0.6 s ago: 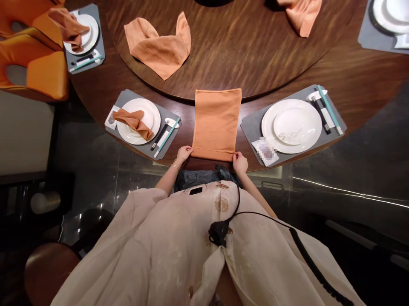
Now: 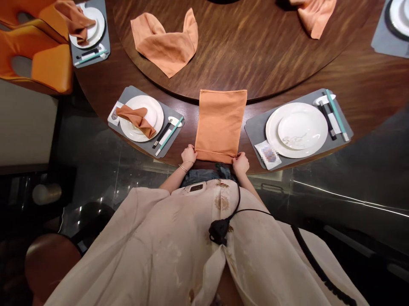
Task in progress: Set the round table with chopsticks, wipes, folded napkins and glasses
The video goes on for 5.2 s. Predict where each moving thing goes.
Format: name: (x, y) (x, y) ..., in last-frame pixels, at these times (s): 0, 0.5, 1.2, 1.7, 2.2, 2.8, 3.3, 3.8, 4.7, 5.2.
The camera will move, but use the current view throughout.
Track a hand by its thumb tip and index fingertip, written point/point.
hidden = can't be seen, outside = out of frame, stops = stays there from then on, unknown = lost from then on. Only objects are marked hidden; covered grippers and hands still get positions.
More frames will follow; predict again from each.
orange cloth napkin: (220, 126) (221, 128) (220, 129) (220, 131) (220, 134) (221, 141) (221, 141) (221, 141) (212, 140) (218, 145)
left hand: (196, 153)/(195, 149) (199, 151)/(196, 152) (196, 141)/(194, 141) (199, 146)/(196, 145) (201, 144)/(200, 144) (202, 143)/(199, 144) (212, 152)/(216, 146) (213, 156)/(218, 148) unknown
right hand: (235, 158)/(236, 156) (237, 159)/(237, 158) (242, 146)/(242, 145) (237, 153)/(238, 151) (240, 152)/(242, 152) (240, 151)/(241, 150) (241, 148)/(241, 146) (239, 153)/(235, 150) (210, 162)/(211, 157) (222, 167)/(218, 165)

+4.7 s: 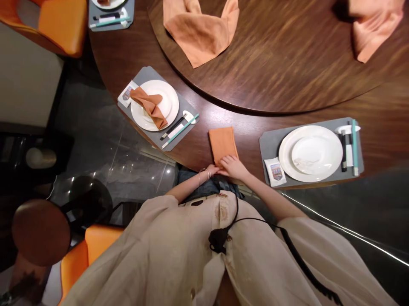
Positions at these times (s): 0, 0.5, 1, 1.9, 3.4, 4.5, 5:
orange cloth napkin: (223, 144) (228, 150) (227, 143) (213, 159) (218, 147) (222, 140) (255, 159)
right hand: (217, 167)/(218, 162) (226, 173)/(222, 171) (222, 144)/(220, 143) (215, 151)/(215, 147) (224, 155)/(220, 152) (224, 162)/(226, 153) (232, 174)/(235, 160)

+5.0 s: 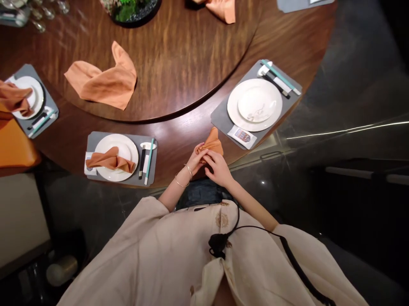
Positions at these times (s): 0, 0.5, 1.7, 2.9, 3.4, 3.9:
orange cloth napkin: (213, 144) (283, 163) (262, 107) (258, 109) (260, 106) (261, 104)
left hand: (206, 147)/(206, 143) (294, 160)/(287, 157) (257, 106)/(249, 109) (249, 119)/(244, 119) (243, 124)/(237, 122) (256, 109)/(255, 105)
right hand: (205, 168)/(199, 156) (291, 149)/(281, 146) (270, 86)/(259, 97) (271, 83)/(265, 94) (275, 81)/(268, 89) (268, 92)/(261, 100)

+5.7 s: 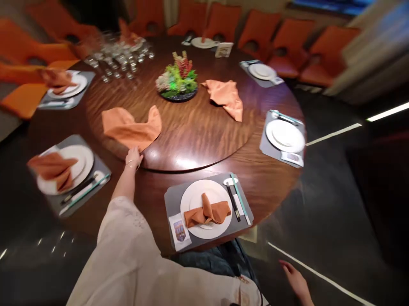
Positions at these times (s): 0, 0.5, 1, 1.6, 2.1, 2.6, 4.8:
orange cloth napkin: (132, 130) (265, 178) hidden outside outside outside outside

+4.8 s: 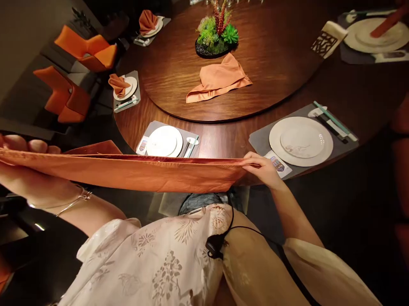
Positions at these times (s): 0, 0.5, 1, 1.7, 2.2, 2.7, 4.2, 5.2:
orange cloth napkin: (144, 173) (146, 163) (196, 167) (221, 125) (221, 131) (220, 130) (221, 133) (219, 137)
right hand: (240, 165)/(238, 164) (251, 149)/(252, 148) (287, 136)/(285, 137) (209, 142)/(206, 139) (239, 162)/(233, 159) (243, 159)/(241, 161) (245, 159)/(246, 160) (242, 156)/(242, 153)

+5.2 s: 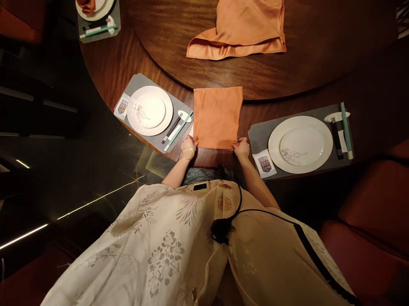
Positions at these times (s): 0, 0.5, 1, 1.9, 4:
orange cloth napkin: (217, 118) (218, 126) (218, 128) (219, 135) (217, 134)
right hand: (234, 145)/(236, 142) (234, 150)/(235, 149) (239, 144)/(240, 143) (233, 149)/(235, 149) (204, 139)/(203, 138)

